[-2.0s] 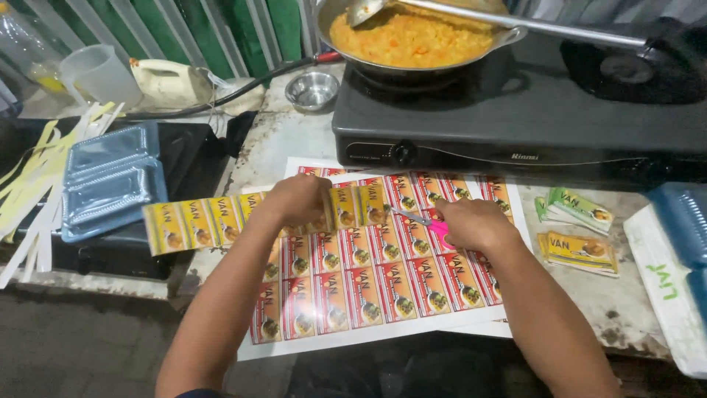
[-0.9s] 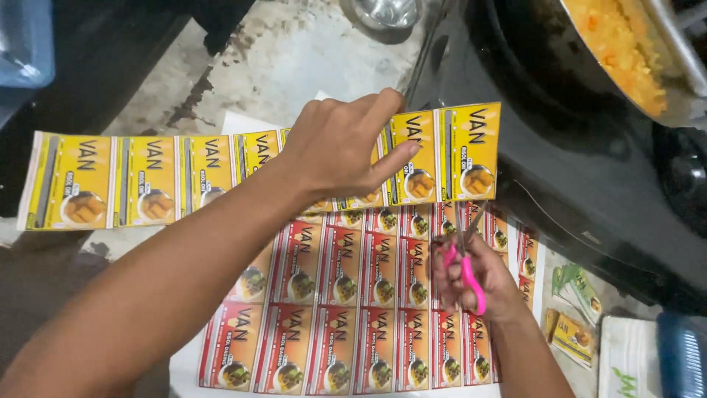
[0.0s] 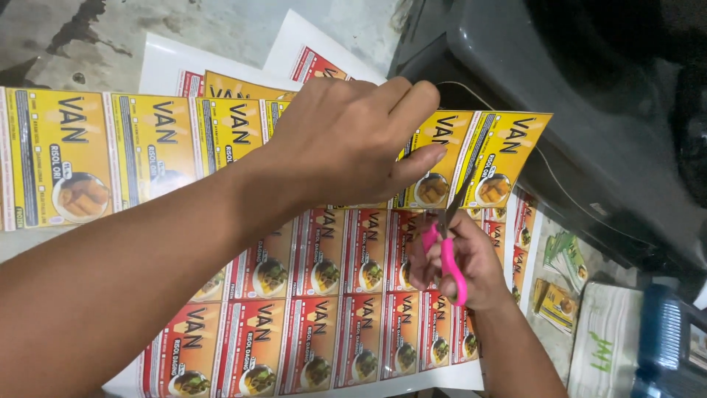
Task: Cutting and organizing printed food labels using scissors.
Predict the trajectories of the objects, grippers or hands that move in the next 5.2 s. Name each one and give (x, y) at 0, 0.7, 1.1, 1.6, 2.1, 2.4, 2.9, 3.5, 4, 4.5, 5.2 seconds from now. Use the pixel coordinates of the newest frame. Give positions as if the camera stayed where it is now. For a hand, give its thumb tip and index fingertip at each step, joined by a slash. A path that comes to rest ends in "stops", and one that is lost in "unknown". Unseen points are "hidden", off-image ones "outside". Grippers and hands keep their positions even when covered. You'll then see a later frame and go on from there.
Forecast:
strip of yellow food labels: (260, 155) (253, 154) (249, 154) (249, 155) (250, 154) (249, 155) (249, 154) (249, 153) (248, 154) (250, 156) (260, 183)
left hand: (437, 147)/(414, 109) (441, 150)/(416, 109) (442, 147)/(417, 108) (439, 149)/(418, 106) (438, 147)/(420, 106) (439, 146)/(418, 105) (435, 144)/(412, 106) (433, 142)/(407, 105) (431, 142)/(405, 105) (431, 138)/(404, 105) (429, 186)/(414, 144)
right hand: (440, 287)/(432, 251) (442, 287)/(424, 233) (440, 287)/(423, 235) (438, 288)/(425, 232) (433, 280)/(434, 244) (430, 277)/(436, 245) (427, 268)/(434, 242) (424, 264)/(423, 246) (424, 258)/(424, 248) (423, 260)/(426, 245) (439, 274)/(428, 260)

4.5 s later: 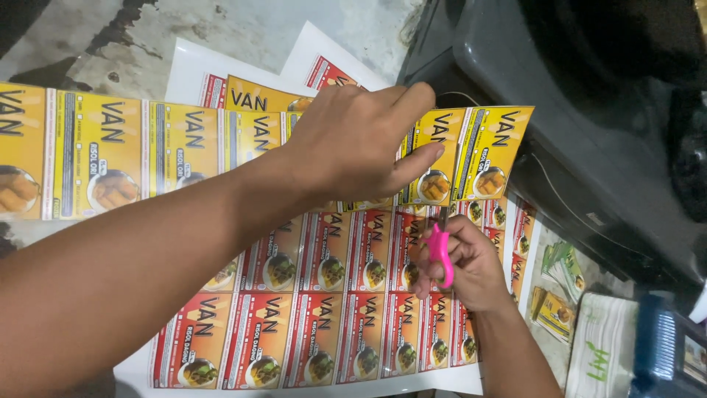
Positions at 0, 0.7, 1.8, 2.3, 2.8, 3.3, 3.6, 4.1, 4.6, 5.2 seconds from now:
pink-handled scissors: (441, 228) (452, 229) (447, 225) (446, 225) (445, 225) (481, 234) (492, 236) (494, 228) (447, 235) (442, 234)
strip of yellow food labels: (268, 157) (276, 183) (274, 183) (274, 182) (272, 180) (248, 173) (268, 180) (278, 183) (296, 149) (290, 167)
single yellow food label: hidden hidden hidden hidden (482, 188) (491, 203) (467, 208) (431, 215) stops
left hand: (437, 145)/(413, 114) (434, 190)/(421, 151) (433, 188)/(416, 153) (433, 188)/(417, 150) (434, 187)/(418, 148) (405, 202)/(423, 169) (404, 200)/(442, 182) (408, 186)/(394, 155) (446, 118)/(402, 72) (445, 152)/(411, 107)
right hand: (426, 262)/(430, 248) (441, 275)/(431, 262) (438, 265)/(421, 260) (435, 260)/(429, 275) (428, 256)/(434, 276) (446, 279)/(452, 228) (443, 248)/(482, 219) (452, 228)/(499, 211) (437, 293)/(426, 246) (435, 288)/(429, 254)

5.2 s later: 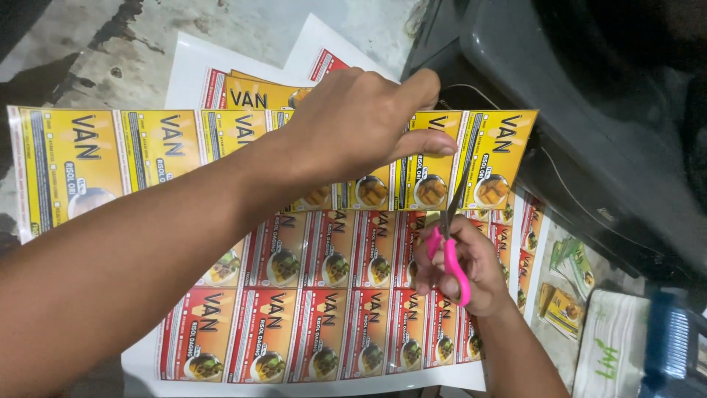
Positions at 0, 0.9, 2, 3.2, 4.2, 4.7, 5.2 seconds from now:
strip of yellow food labels: (293, 164) (291, 164) (291, 162) (288, 161) (298, 176) (302, 183) (301, 182)
left hand: (451, 147)/(416, 101) (450, 146)/(417, 103) (450, 140)/(418, 102) (446, 135)/(416, 103) (451, 153)/(422, 130) (450, 161)/(432, 146) (448, 160)/(424, 146)
right hand: (441, 286)/(435, 252) (439, 285)/(429, 247) (429, 271)/(426, 247) (422, 265)/(421, 246) (434, 274)/(428, 249) (436, 272)/(430, 250) (431, 263)/(426, 242)

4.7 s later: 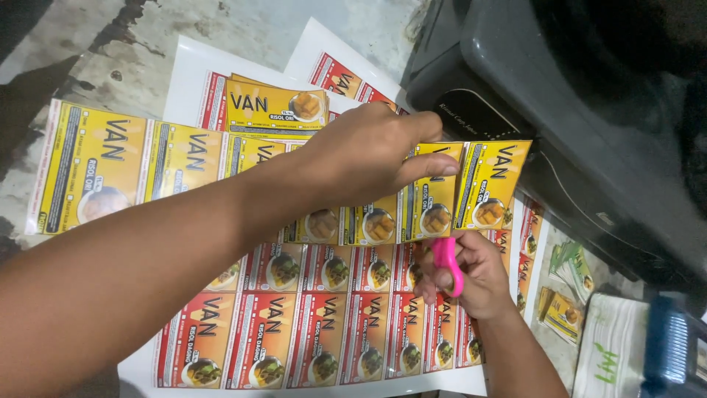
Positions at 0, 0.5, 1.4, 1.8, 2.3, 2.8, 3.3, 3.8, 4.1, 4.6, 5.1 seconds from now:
pink-handled scissors: (446, 243) (444, 240) (447, 234) (447, 234) (488, 225) (518, 229) (467, 225) (448, 235) stops
strip of yellow food labels: (304, 188) (302, 187) (281, 188) (275, 188) (276, 190) (308, 183) (322, 145) (329, 162) stops
single yellow food label: hidden (486, 184) (479, 173) hidden hidden hidden (413, 214) stops
left hand: (451, 167)/(432, 152) (449, 165)/(424, 151) (448, 171)/(423, 160) (449, 169)/(418, 159) (449, 204)/(424, 170) (418, 183)/(398, 144) (440, 125)/(399, 77) (449, 153)/(417, 102) (449, 160)/(416, 109) stops
right hand: (437, 277)/(431, 255) (431, 268)/(426, 247) (431, 268)/(440, 263) (429, 265)/(432, 257) (439, 243)/(462, 218) (465, 224)/(513, 205) (458, 276)/(436, 241) (436, 289)/(423, 250) (434, 291)/(421, 249) (435, 289)/(422, 247) (429, 277)/(421, 247)

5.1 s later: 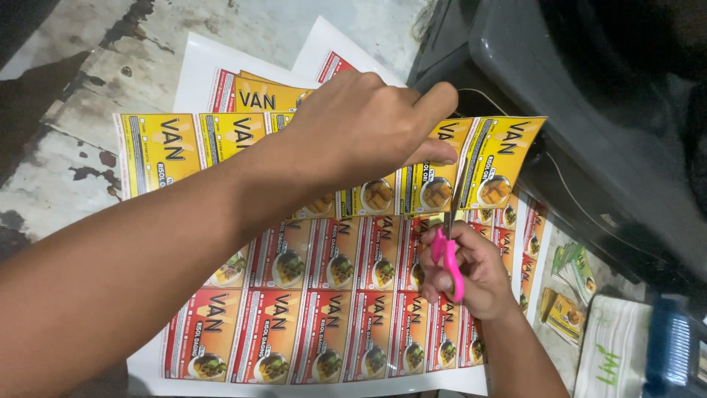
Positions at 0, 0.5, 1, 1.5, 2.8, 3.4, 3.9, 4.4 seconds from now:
pink-handled scissors: (447, 234) (445, 232) (444, 232) (444, 232) (454, 254) stops
strip of yellow food labels: (334, 165) (333, 164) (333, 165) (334, 166) (336, 195) stops
left hand: (454, 159)/(419, 110) (450, 158)/(418, 106) (449, 157)/(418, 105) (453, 157)/(420, 109) (451, 198)/(425, 156) (451, 199)/(422, 157) stops

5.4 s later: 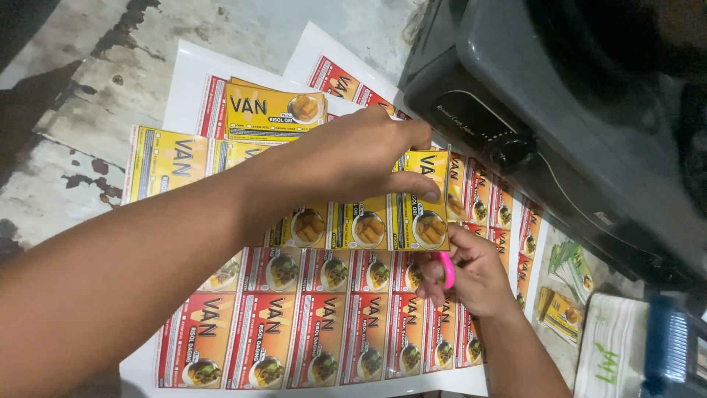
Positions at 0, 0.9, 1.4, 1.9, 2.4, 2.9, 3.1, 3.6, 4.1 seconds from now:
pink-handled scissors: (445, 256) (510, 208) (455, 236) (455, 234) (455, 235) (455, 235) (455, 234) (450, 232) (447, 232)
strip of yellow food labels: (300, 195) (343, 162) (365, 160) (376, 166) (378, 168) (377, 168) (377, 167) stops
left hand: (438, 197)/(413, 156) (414, 168)/(388, 121) (436, 161)/(406, 112) (443, 173)/(414, 119) (443, 175)/(412, 122) (444, 173)/(412, 122) (443, 174)/(411, 122) (438, 170)/(413, 114) (436, 169)/(417, 111)
right hand: (425, 264)/(421, 255) (470, 233)/(475, 213) (445, 292)/(421, 246) (447, 288)/(421, 251) (448, 288)/(425, 251) (448, 286)/(426, 251) (444, 285)/(426, 252) (440, 279)/(424, 251) (435, 273)/(422, 251)

